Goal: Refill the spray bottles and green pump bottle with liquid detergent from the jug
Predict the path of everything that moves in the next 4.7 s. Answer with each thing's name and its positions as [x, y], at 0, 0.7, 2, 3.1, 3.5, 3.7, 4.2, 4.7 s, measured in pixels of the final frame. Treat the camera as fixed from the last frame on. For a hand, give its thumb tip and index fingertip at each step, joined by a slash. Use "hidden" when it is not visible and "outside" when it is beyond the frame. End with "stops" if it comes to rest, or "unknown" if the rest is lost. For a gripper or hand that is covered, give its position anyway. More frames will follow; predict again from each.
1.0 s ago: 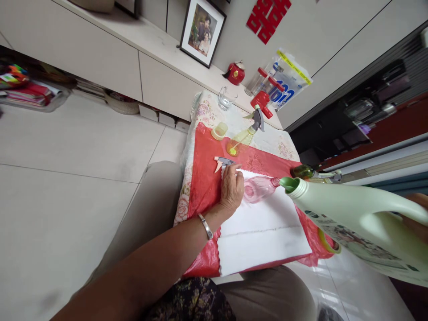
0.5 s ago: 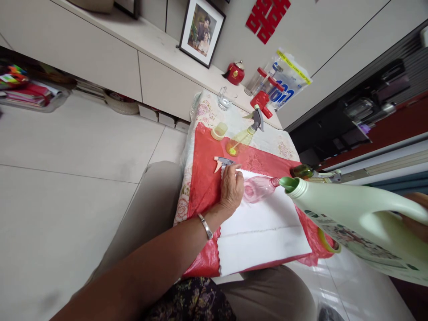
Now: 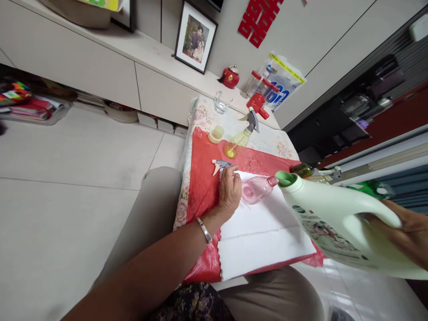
pale green detergent jug: [341, 221] [313, 174] [313, 183] stops
grey spray head with pink trigger: [222, 166] [222, 166] [223, 166] [255, 124] [291, 113] [300, 118] [292, 155] [278, 172]
left hand: [235, 176]/[238, 169] [237, 175]/[239, 169] [220, 170]/[215, 168] [242, 133]/[234, 131] [273, 124]/[272, 123] [286, 127]/[281, 127] [283, 161]/[268, 155] [272, 177]/[257, 170]
right hand: [365, 220]/[366, 209] [310, 191]/[312, 187] [329, 216]/[333, 207] [329, 214]/[331, 206] [329, 215]/[331, 206] [329, 216]/[331, 206] [338, 218]/[340, 209] [295, 201]/[290, 192]

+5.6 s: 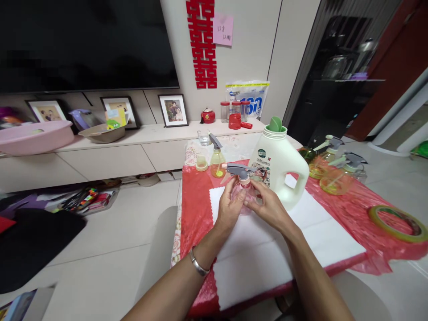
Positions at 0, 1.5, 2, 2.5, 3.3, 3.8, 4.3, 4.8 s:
grey spray head with pink trigger: [238, 172] [227, 174] hidden hidden [208, 168] [205, 164] [205, 166] [201, 168]
left hand: [247, 189]/[241, 176] [234, 181]/[235, 183] unknown
right hand: [245, 200]/[245, 180] [235, 216]/[238, 181] [236, 216]/[242, 186] [237, 215]/[242, 186] [239, 205]/[254, 176] [234, 214]/[254, 182] [251, 199]/[246, 182] [246, 207]/[255, 181]

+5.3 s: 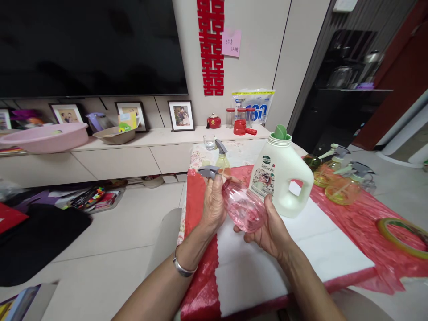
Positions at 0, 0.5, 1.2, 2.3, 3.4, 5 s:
pink spray bottle: [244, 208] [242, 207] [246, 205] [261, 218] [362, 209] [364, 211]
grey spray head with pink trigger: [209, 172] [210, 174] [224, 165] [272, 190] [389, 185] [389, 187]
right hand: [264, 193]/[245, 194] [251, 210]/[246, 192] [265, 201]/[248, 194] [254, 226]/[261, 198] [355, 204]/[380, 195] unknown

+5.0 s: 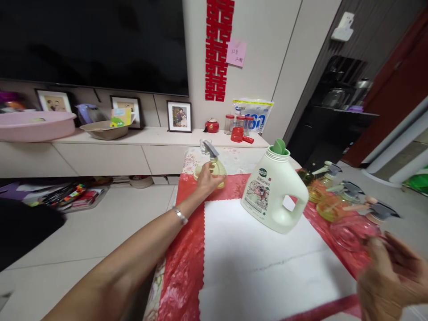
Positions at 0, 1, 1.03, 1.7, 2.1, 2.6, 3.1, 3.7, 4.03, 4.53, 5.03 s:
yellow spray bottle: [216, 173] [261, 255] [261, 256] [261, 247] [251, 236] [250, 242] [268, 247] [271, 236] [258, 224] [242, 216] [241, 217]
grey spray head with pale green collar: [211, 149] [219, 204] [219, 204] [229, 196] [225, 193] [219, 190] [186, 172] [215, 196] stops
left hand: [225, 177]/[216, 165] [230, 225]/[240, 204] [231, 224]/[240, 204] [243, 211]/[242, 197] [240, 208]/[238, 196] [229, 199]/[228, 190] [196, 173]/[198, 175] [223, 203]/[219, 199] [260, 239]/[254, 208] [248, 232]/[235, 206] [248, 234]/[235, 206]

